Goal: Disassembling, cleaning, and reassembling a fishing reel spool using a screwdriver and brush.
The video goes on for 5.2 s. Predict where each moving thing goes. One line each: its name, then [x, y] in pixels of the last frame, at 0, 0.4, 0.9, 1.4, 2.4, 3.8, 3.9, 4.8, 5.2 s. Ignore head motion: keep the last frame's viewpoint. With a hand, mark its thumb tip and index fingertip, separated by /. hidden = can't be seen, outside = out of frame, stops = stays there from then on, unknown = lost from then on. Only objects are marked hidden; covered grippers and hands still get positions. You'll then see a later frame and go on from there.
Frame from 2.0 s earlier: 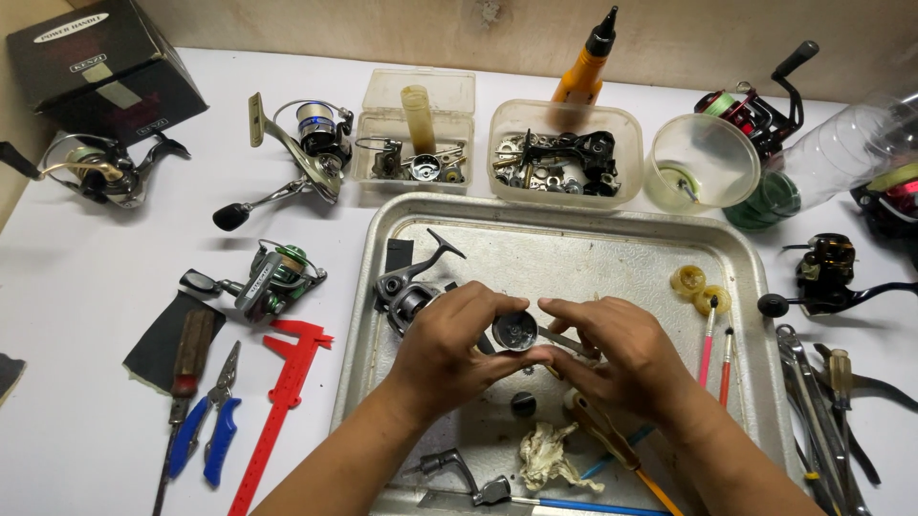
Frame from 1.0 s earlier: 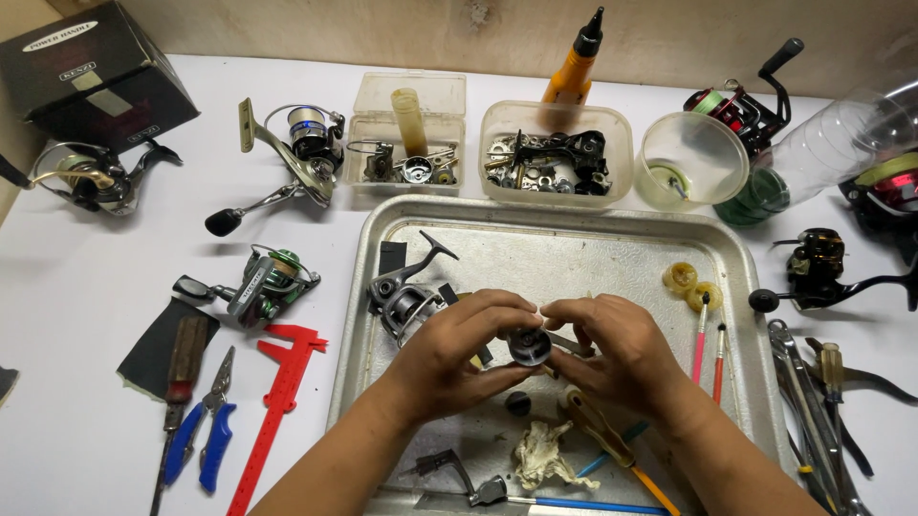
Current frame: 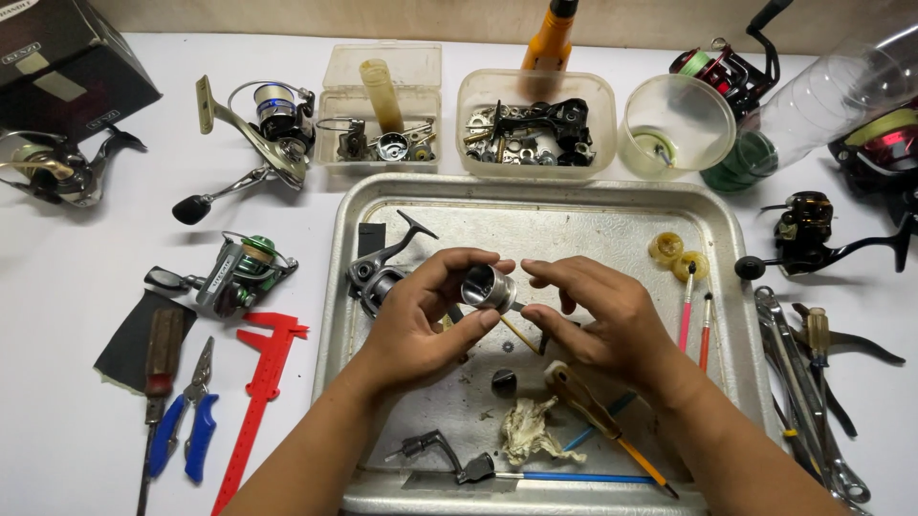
silver reel spool: [488, 288] [502, 301] [502, 304] [503, 305] [502, 316] [521, 323] [520, 324] [503, 293] [484, 202]
left hand: [500, 318]/[498, 257] [501, 332]/[510, 281] [505, 330]/[513, 287] [508, 332]/[509, 283] [514, 337]/[516, 290] [497, 319]/[532, 295] [492, 323]/[520, 296] [484, 299]/[512, 267] [468, 177]/[495, 195]
right hand: [524, 305]/[519, 264] [530, 306]/[521, 282] [526, 308]/[523, 303] [541, 299]/[538, 294] [557, 268]/[562, 247] [507, 347]/[521, 293] [509, 347]/[520, 296] [604, 290]/[610, 250] [604, 255]/[619, 219]

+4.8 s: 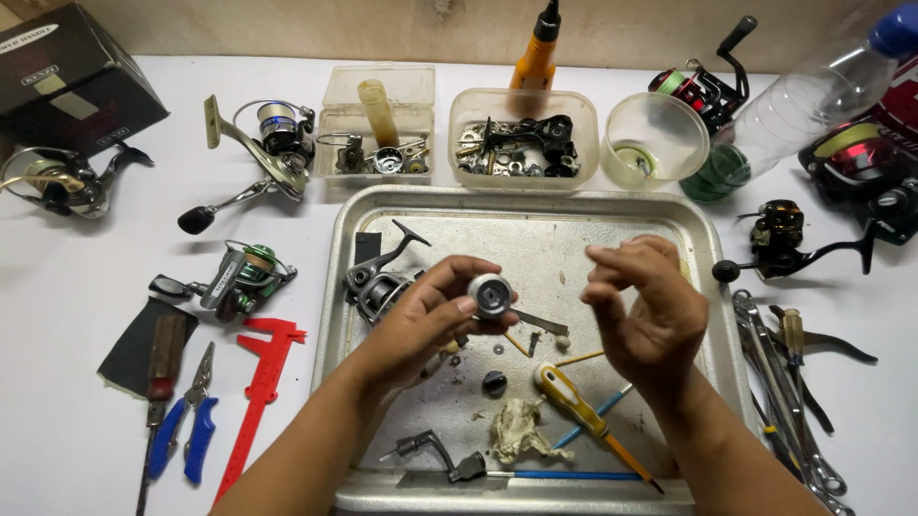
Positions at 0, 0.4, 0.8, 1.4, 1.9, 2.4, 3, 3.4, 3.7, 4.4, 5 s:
silver reel spool: [491, 295] [471, 210] [465, 229] [464, 234] [463, 242] [502, 272] [508, 273] [513, 274] [511, 280] [508, 269] [504, 271]
thin wooden stick: [514, 341] [514, 341] [514, 341] [480, 308] [566, 209] [602, 195] [591, 239] [583, 252] [579, 262] [588, 245] [579, 254]
left hand: [473, 301]/[500, 271] [457, 187]/[482, 203] [449, 209]/[477, 208] [442, 213]/[480, 216] [432, 220]/[484, 226] [469, 232]/[518, 264] [486, 232]/[518, 260] [494, 235]/[519, 271] [496, 235]/[528, 283] [505, 251]/[517, 261] [487, 236]/[517, 264]
right hand: [583, 289]/[589, 253] [585, 259]/[596, 224] [529, 287]/[526, 276] [514, 330]/[501, 300] [596, 237]/[568, 222] [561, 244]/[574, 230] [549, 270]/[555, 264] [541, 272]/[544, 266] [532, 281]/[535, 272] [540, 267]/[549, 266] [530, 283]/[539, 274]

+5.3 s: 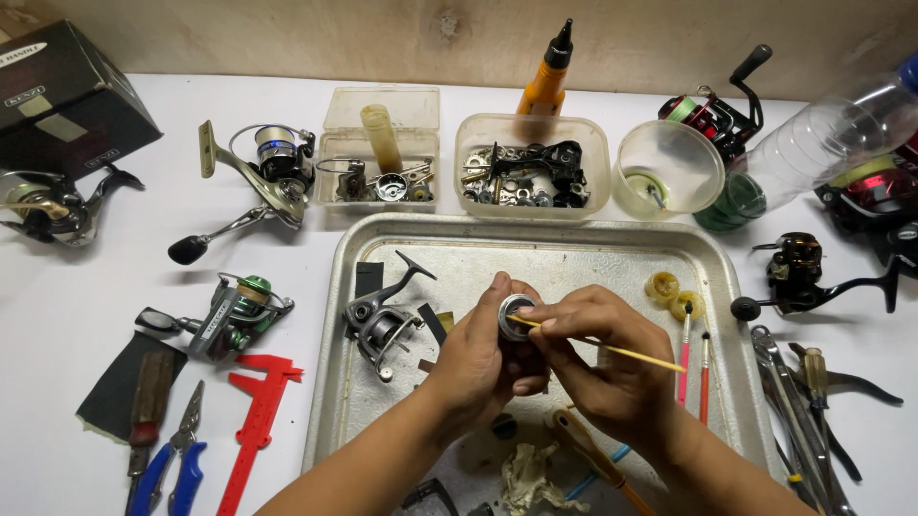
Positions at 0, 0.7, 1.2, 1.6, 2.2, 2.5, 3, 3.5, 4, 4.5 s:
silver reel spool: [516, 317] [514, 316] [519, 313] [510, 303] [471, 279] [479, 267] [497, 289] [517, 300] [517, 291] [450, 269]
thin wooden stick: [598, 344] [578, 386] [578, 382] [597, 331] [583, 277] [573, 310] stops
left hand: [503, 275]/[535, 310] [506, 272]/[536, 312] [503, 275]/[526, 304] [520, 287]/[518, 302] [452, 243]/[492, 265] [451, 237]/[488, 246] [470, 252]/[503, 244] [494, 270]/[527, 244] [509, 273]/[524, 240] [414, 237]/[459, 244]
right hand: [537, 339]/[548, 334] [529, 353]/[534, 355] [544, 329]/[548, 337] [546, 323]/[553, 327] [567, 314]/[548, 275] [563, 309]/[567, 264] [512, 314]/[516, 263] [515, 319]/[524, 279] [573, 262]/[569, 280] [552, 287]/[559, 289]

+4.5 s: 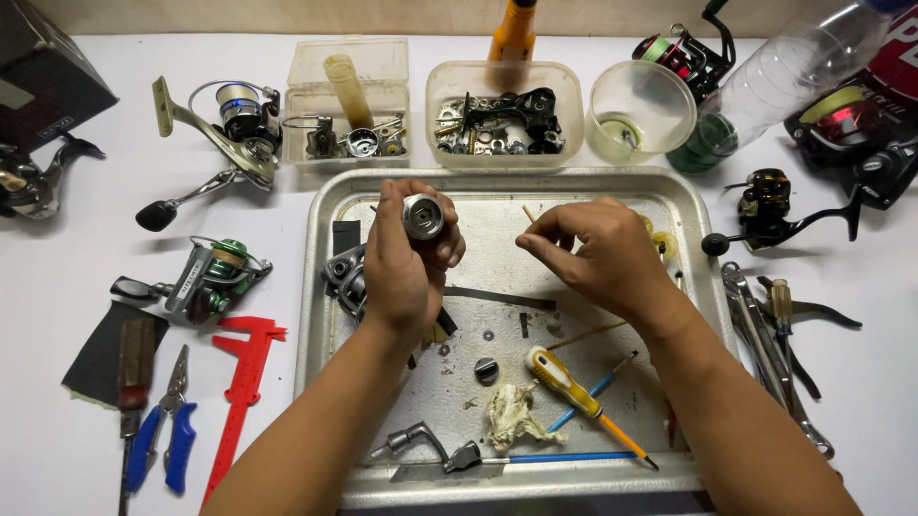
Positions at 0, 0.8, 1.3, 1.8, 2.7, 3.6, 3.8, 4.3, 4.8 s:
silver reel spool: [422, 216] [438, 237] [444, 209] [474, 215] [492, 224] [499, 227] [501, 228] [505, 228] [510, 217]
stained white rag: [511, 414] [505, 417] [508, 299] [502, 254] [520, 250] [517, 261] [519, 260] [529, 250] [532, 242]
left hand: [383, 185]/[429, 192] [406, 204]/[441, 215] [417, 189]/[449, 189] [460, 202]/[476, 191] [499, 230]/[498, 198] [493, 225]/[507, 196] [492, 224]/[507, 192] [493, 233]/[502, 190] [503, 237]/[501, 179]
right hand: [525, 230]/[532, 232] [504, 407]/[496, 389] [531, 278]/[517, 272] [511, 228]/[501, 226] [504, 250]/[502, 206] [518, 241]/[512, 219] [516, 248]/[510, 223] [515, 245]/[510, 206] [519, 246]/[515, 201]

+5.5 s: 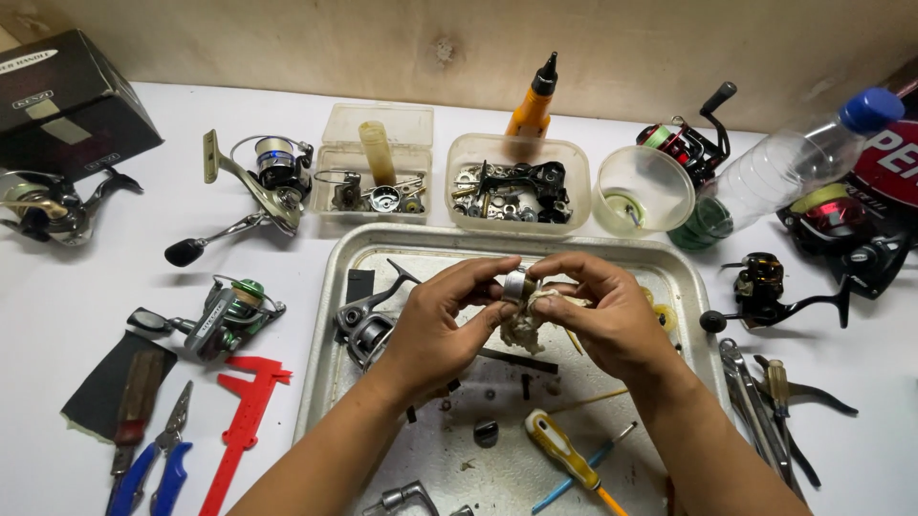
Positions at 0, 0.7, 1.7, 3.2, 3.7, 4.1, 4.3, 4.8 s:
stained white rag: [525, 324] [521, 323] [522, 321] [517, 325] [521, 322] [524, 329] [525, 328] [508, 333]
left hand: [514, 304]/[514, 256] [511, 305]/[515, 257] [514, 312]/[508, 265] [508, 296]/[517, 261] [519, 309]/[520, 261] [522, 311]/[520, 265] [520, 312]/[517, 263] [503, 281]/[524, 268]
right hand: [538, 302]/[535, 267] [534, 297]/[530, 269] [527, 291]/[525, 258] [530, 296]/[524, 260] [541, 285]/[529, 266] [542, 290]/[532, 264] [542, 285]/[530, 268] [519, 308]/[515, 282]

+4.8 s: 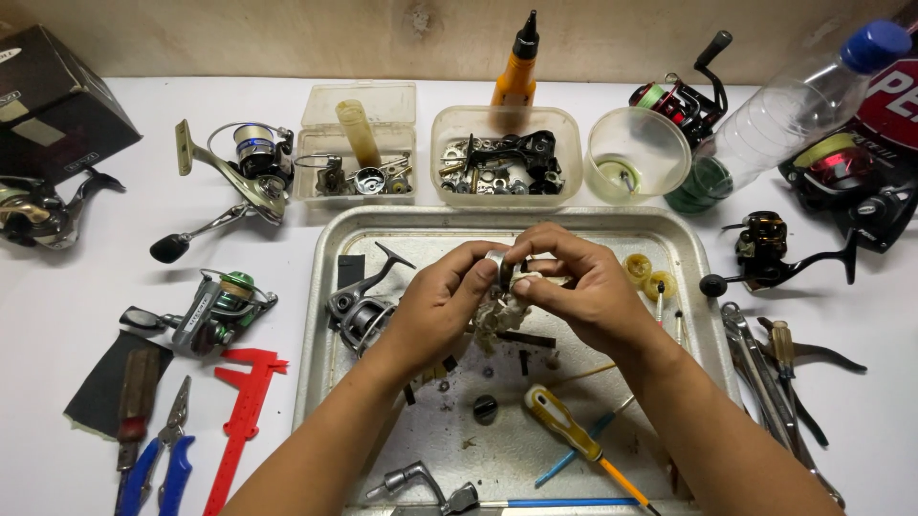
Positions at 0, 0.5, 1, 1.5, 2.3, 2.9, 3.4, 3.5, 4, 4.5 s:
silver reel spool: [503, 271] [504, 266] [507, 266] [505, 265] [504, 264] [507, 269] [496, 254] [489, 245] [505, 256] [503, 267]
stained white rag: [501, 311] [511, 301] [513, 306] [516, 304] [513, 303] [516, 303] [530, 273] [537, 256] [529, 289] [530, 272]
left hand: [491, 258]/[514, 243] [504, 271]/[510, 236] [508, 282]/[508, 234] [507, 288]/[503, 238] [507, 287]/[501, 243] [515, 292]/[504, 249] [505, 274]/[492, 232] [499, 268]/[484, 221] [511, 282]/[504, 233] [500, 265]/[503, 240]
right hand: [511, 285]/[505, 259] [524, 269]/[516, 249] [527, 269]/[516, 245] [524, 266]/[518, 235] [521, 268]/[514, 241] [533, 259]/[518, 244] [557, 226]/[549, 220] [562, 219]/[558, 214] [517, 266]/[514, 234] [507, 285]/[511, 245]

